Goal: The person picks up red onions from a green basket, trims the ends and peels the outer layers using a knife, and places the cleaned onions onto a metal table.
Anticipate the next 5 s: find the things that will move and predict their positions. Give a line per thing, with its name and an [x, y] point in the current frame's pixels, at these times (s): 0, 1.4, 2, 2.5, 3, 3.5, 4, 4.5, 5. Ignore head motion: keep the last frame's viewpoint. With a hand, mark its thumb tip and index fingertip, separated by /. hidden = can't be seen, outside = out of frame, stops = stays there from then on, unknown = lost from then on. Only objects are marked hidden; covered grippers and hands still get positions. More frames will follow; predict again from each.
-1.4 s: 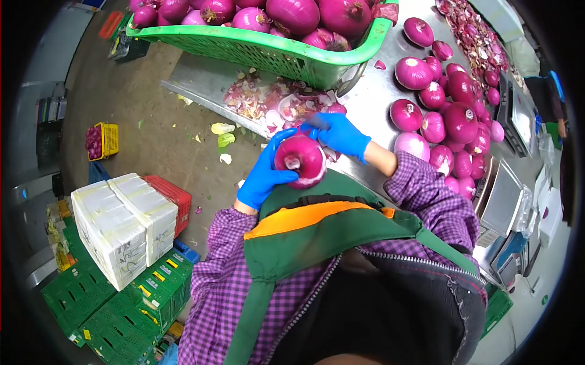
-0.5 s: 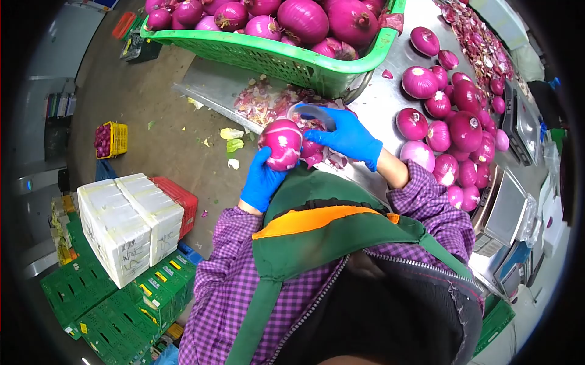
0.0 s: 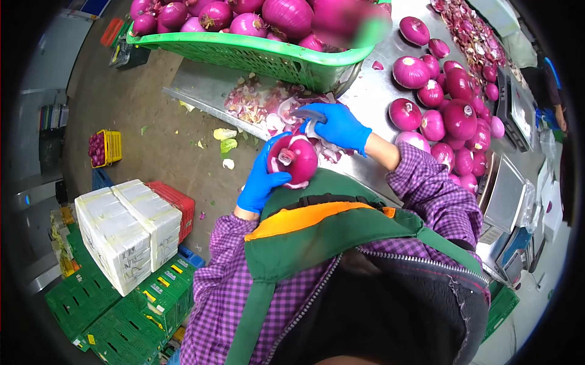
curved knife with wooden handle: [313, 116] [318, 112] [312, 122] [314, 126] [299, 142] [313, 125] [310, 132] [308, 130] [304, 157]
red onion: [292, 161] [291, 156] [295, 162] [286, 152] [292, 162] [287, 158] [276, 151] [286, 161] [293, 161]
left hand: [287, 171]/[285, 133] [267, 153]/[281, 137] [279, 152]/[287, 138] [258, 148]/[272, 137] [270, 145]/[287, 139] [266, 146]/[280, 140] [246, 135]/[281, 128] [271, 154]/[281, 138] [305, 173]/[289, 138]
right hand: [316, 128]/[293, 106] [308, 131]/[293, 115] [309, 133]/[296, 115] [304, 140]/[294, 126] [305, 161]/[283, 134] [309, 140]/[299, 124] [306, 147]/[294, 139] [300, 155]/[285, 134] [310, 165]/[289, 141]

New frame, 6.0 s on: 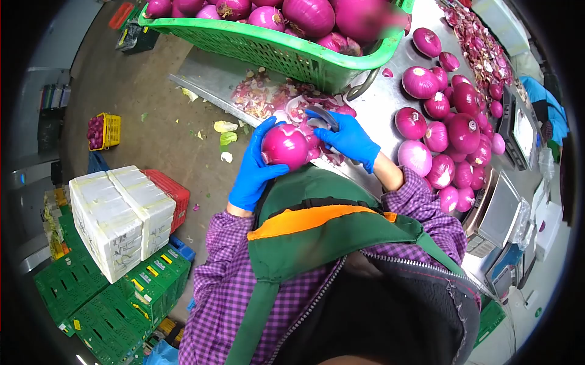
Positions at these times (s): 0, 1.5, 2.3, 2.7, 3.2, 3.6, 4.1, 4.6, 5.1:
curved knife with wooden handle: [325, 118] [297, 109] [290, 118] [301, 121] [282, 142] [300, 110] [267, 150] [428, 156] [433, 171]
red onion: [284, 148] [267, 137] [256, 132] [249, 139] [252, 136] [247, 138] [253, 134] [379, 122] [444, 63]
left hand: [292, 169]/[275, 121] [262, 148]/[257, 119] [226, 137]/[264, 119] [259, 141]/[249, 125] [225, 145]/[248, 118] [230, 135]/[246, 119] [253, 139]/[255, 123] [383, 104]/[394, 113] [461, 74]/[445, 51]
right hand: [316, 132]/[307, 111] [284, 119]/[285, 114] [276, 135]/[274, 122] [277, 148]/[274, 133] [267, 161]/[266, 145] [275, 125]/[272, 114] [269, 153]/[259, 136] [419, 144]/[420, 136] [418, 180]/[412, 176]

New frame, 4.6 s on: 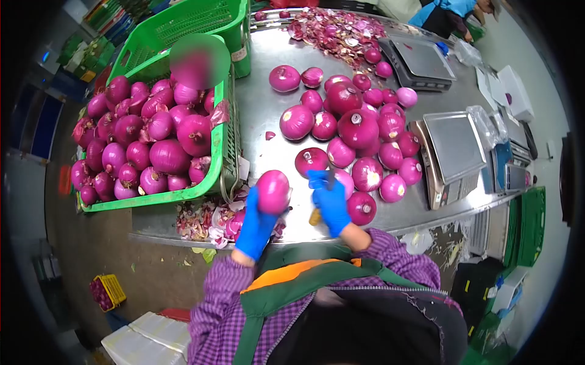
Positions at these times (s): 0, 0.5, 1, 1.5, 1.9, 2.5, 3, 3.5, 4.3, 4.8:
curved knife with wooden handle: [327, 185] [342, 191] [315, 186] [226, 211] [186, 226] [218, 232] [214, 262] [216, 256] [223, 260] [232, 219]
red onion: [272, 192] [306, 84] [310, 73] stops
small red onion: hidden hidden hidden [126, 123] [125, 223] [176, 274] [189, 265] [213, 260] [212, 263] [227, 270]
left hand: [252, 187]/[273, 179] [319, 82]/[296, 76] [243, 208]/[247, 199] [138, 127]/[128, 108] [121, 231]/[119, 205] [196, 280]/[163, 260] [181, 280]/[186, 253] [200, 276]/[208, 251] [190, 264]/[218, 252] [224, 277]/[221, 252]
right hand: [311, 184]/[309, 176] [333, 211]/[327, 211] [297, 197]/[289, 193] [219, 236]/[216, 228] [193, 239]/[176, 216] [228, 236]/[213, 221] [226, 264]/[207, 250] [234, 257]/[210, 241] [238, 258]/[218, 245] [233, 245]/[225, 234]

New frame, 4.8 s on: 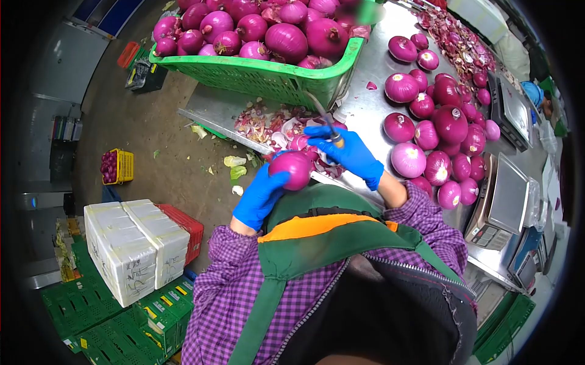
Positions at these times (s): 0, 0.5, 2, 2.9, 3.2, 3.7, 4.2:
curved knife with wooden handle: [327, 121] [300, 158] hidden [420, 82] [348, 93] [281, 129] [335, 137]
small red onion: [290, 171] [282, 167] [472, 121] hidden hidden hidden hidden
large dark red onion: [327, 38] [327, 38] [327, 38] [313, 7] [249, 66] [255, 138] [276, 159]
left hand: [286, 173]/[290, 151] [274, 169]/[281, 148] [297, 18]/outside [320, 24]/outside [262, 85]/[237, 44] [272, 157]/[241, 110] [271, 192]/[280, 138]
right hand: [315, 146]/[308, 134] [310, 167]/[303, 144] [468, 117]/[476, 112] [402, 93]/[408, 69] [342, 107]/[342, 69] [305, 136]/[290, 98] [324, 143]/[318, 125]

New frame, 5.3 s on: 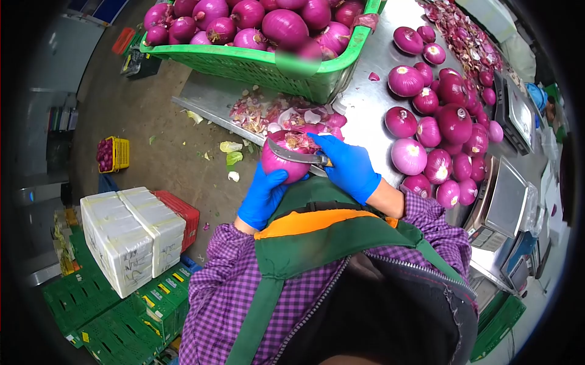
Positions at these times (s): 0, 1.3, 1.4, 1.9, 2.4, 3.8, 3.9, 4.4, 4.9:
curved knife with wooden handle: [302, 157] [316, 147] [328, 144] [296, 162] [338, 127] [460, 98] [435, 92] [263, 127] [313, 109]
large dark red onion: [286, 157] [289, 169] [280, 166] [281, 164] [278, 165] [458, 87] stops
small pinkish red onion: hidden hidden hidden hidden hidden outside outside [260, 123] [246, 128]
left hand: [283, 172]/[284, 143] [294, 185]/[281, 150] [287, 182]/[268, 145] [299, 183]/[267, 143] [292, 180]/[260, 144] outside [301, 2]/outside [279, 147]/[255, 101] [230, 138]/[242, 112]
right hand: [318, 164]/[311, 134] [299, 157]/[298, 143] [307, 154]/[307, 137] [316, 168]/[306, 144] [344, 140]/[343, 113] [445, 103]/[450, 88] [421, 99]/[428, 76] [299, 129]/[268, 91] [312, 133]/[308, 100]

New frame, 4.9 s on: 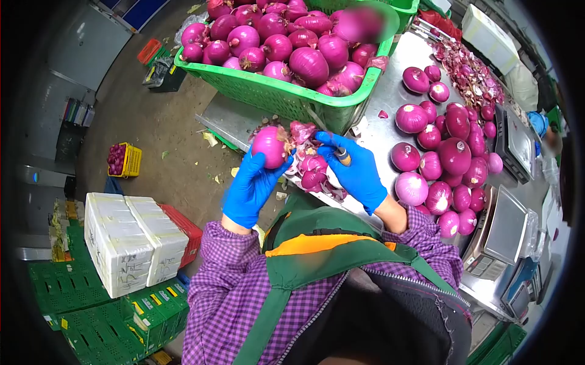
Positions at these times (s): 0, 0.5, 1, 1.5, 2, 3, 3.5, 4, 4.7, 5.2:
curved knife with wooden handle: [329, 137] [324, 132] [310, 159] [342, 150] [319, 170] [444, 103] [437, 108] [334, 127] [299, 173] [311, 168]
small pinkish red onion: [271, 147] [295, 160] [299, 160] [300, 164] [305, 172] [444, 108] [439, 105] stops
large round red onion: [309, 67] [309, 67] [309, 67] [309, 67] [309, 67] [309, 67] [311, 63] [270, 111] [287, 185] [290, 180]
left hand: [257, 153]/[268, 134] [289, 166]/[289, 145] [293, 165]/[290, 144] [279, 160]/[305, 152] [283, 159]/[311, 158] [322, 68]/[316, 47] [322, 79]/[307, 43] [243, 121]/[258, 93] [246, 172]/[280, 158] [285, 182]/[295, 161]
right hand: [326, 158]/[326, 129] [308, 154]/[310, 145] [323, 172]/[318, 144] [334, 166]/[337, 144] [334, 177]/[325, 156] [439, 106]/[444, 95] [421, 111]/[421, 105] [338, 142]/[334, 103] [319, 181]/[304, 147] [322, 177]/[315, 143]

